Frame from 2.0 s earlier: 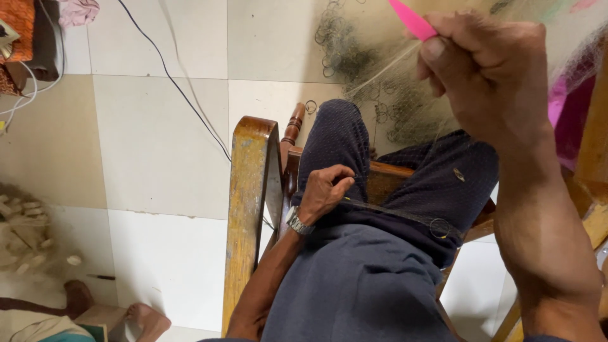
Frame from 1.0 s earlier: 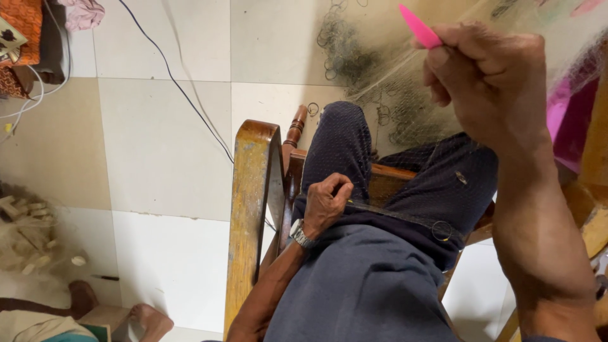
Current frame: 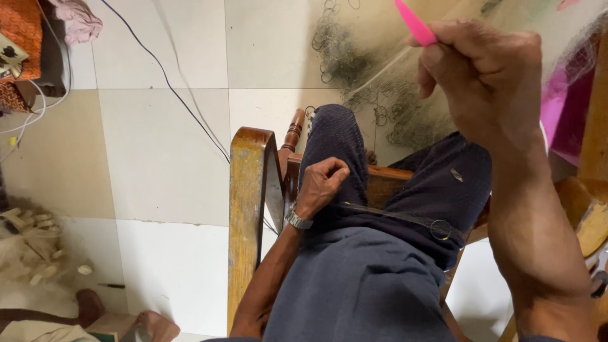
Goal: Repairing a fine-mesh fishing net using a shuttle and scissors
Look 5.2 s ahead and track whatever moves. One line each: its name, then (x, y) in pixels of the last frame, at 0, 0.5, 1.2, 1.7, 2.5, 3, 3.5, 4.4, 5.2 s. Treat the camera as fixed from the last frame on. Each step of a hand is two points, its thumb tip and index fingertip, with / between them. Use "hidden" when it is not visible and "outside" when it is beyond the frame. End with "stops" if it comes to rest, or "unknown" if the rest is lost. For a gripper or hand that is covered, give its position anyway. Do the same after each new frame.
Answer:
pink netting shuttle: (421, 29) (456, 21) (471, 30) (465, 30) (373, 178) (371, 178) (388, 162) (427, 191) (316, 199)
fine-mesh fishing net with rings: (404, 81) (416, 76) (418, 77) (424, 80) (434, 83) (429, 78) (431, 75) (445, 73) (446, 68)
left hand: (346, 169)/(348, 173) (314, 162)/(314, 159) (334, 166)/(336, 168) (358, 176)/(358, 171) (344, 168)/(348, 170) (342, 165)/(346, 168) (342, 166)/(345, 171) (356, 173)/(360, 172) (318, 178)/(328, 186)
right hand: (428, 43)/(414, 47) (457, 28)/(443, 26) (479, 44)/(466, 42) (475, 43)/(462, 42) (391, 185)/(384, 181) (388, 188)/(382, 179) (401, 171)/(396, 165) (435, 200)/(431, 194) (589, 275)/(578, 264)

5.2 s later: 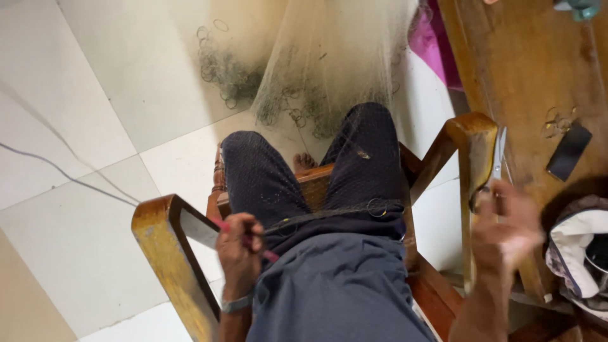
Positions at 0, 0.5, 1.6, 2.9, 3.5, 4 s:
pink netting shuttle: (245, 239) (171, 245) (58, 294) (236, 227) (276, 224) (273, 228)
black-handled scissors: (495, 176) (498, 178) (293, 239) (485, 203) (494, 175) (485, 177)
fine-mesh fishing net with rings: (318, 62) (318, 62) (318, 62) (318, 62) (320, 65) (331, 64)
left hand: (238, 219)/(252, 221) (183, 234)/(205, 233) (80, 287)/(109, 263) (247, 233)/(250, 231) (282, 230)/(276, 216) (277, 220)/(277, 222)
right hand: (483, 205)/(476, 197) (493, 207)/(503, 186) (309, 258)/(294, 256) (446, 204)/(469, 186) (469, 200)/(495, 193) (488, 215)/(503, 197)

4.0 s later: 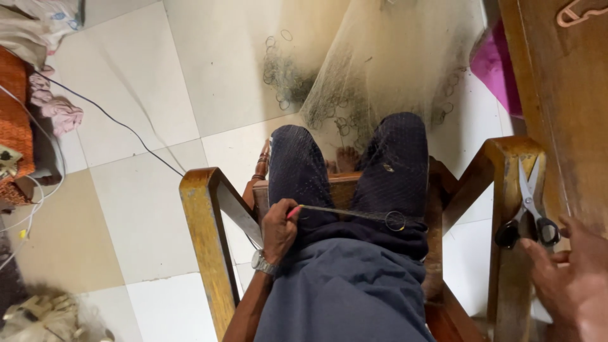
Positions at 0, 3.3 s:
fine-mesh fishing net with rings: (375, 71) (359, 43)
left hand: (298, 207)/(297, 209) (319, 126)/(330, 139)
right hand: (518, 244)/(540, 228) (499, 112)/(510, 78)

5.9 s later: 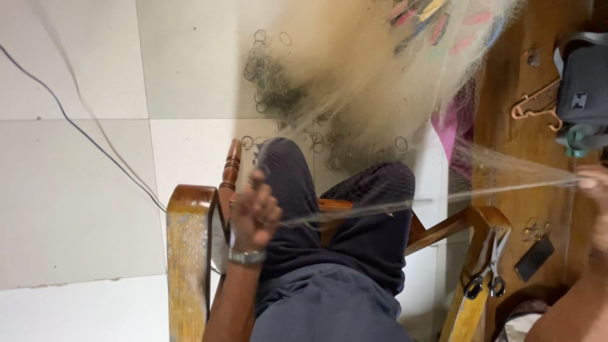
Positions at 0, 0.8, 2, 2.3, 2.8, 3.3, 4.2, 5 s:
fine-mesh fishing net with rings: (371, 85) (369, 90) (370, 100) (376, 105) (379, 102) (380, 96) (373, 102) (375, 110)
left hand: (250, 187)/(261, 182) (359, 246)/(366, 251) (381, 265)/(388, 257) (368, 223)/(376, 223) (378, 192)/(376, 198) (311, 176)/(311, 188) (270, 198)/(278, 204) (275, 207)/(278, 213)

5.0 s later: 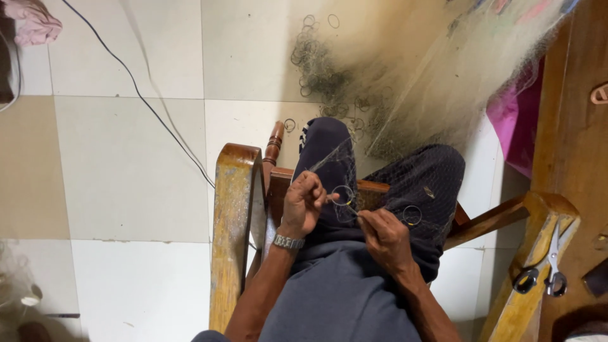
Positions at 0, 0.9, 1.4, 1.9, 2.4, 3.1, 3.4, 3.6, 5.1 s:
fine-mesh fishing net with rings: (423, 81) (431, 91) (436, 80) (442, 82) (449, 92) (445, 81) (455, 80) (455, 79) (453, 73)
left hand: (312, 177)/(315, 183) (336, 192)/(335, 189) (323, 173)/(327, 169) (302, 174)/(309, 173) (302, 178)/(309, 178) (342, 186)/(345, 187) (363, 193)/(368, 194) (365, 194)/(367, 195) (375, 194)/(373, 192)
right hand: (358, 218)/(356, 215) (368, 220)/(367, 216) (396, 203)/(394, 201) (382, 229)/(369, 221) (398, 255)/(384, 244) (428, 233)/(418, 218) (396, 236)/(405, 204) (368, 227)/(378, 201) (400, 216)/(399, 210)

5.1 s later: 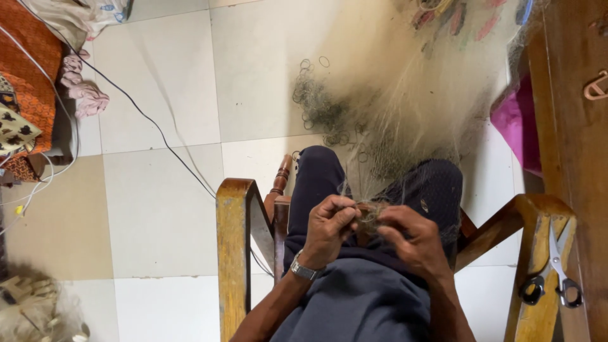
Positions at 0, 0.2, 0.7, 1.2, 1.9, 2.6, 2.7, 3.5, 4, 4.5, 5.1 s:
fine-mesh fishing net with rings: (404, 95) (402, 98) (398, 97) (384, 95) (382, 96) (390, 93) stops
left hand: (354, 209)/(353, 208) (357, 208)/(357, 204) (355, 192)/(356, 188) (337, 182)/(342, 176) (386, 222)/(392, 203) (388, 205)/(382, 211) (387, 206)/(383, 212) (386, 205)/(373, 216) (380, 205)/(374, 216) (381, 202)/(381, 205) (377, 195)/(382, 187)
right hand: (380, 227)/(379, 222) (402, 214)/(395, 209) (415, 197)/(409, 202) (411, 204)/(408, 215) (408, 213)/(404, 229) (384, 226)/(385, 229) (384, 227)/(386, 231) (391, 222)/(389, 227) (395, 209)/(394, 200) (402, 202)/(397, 207) (402, 206)/(397, 206)

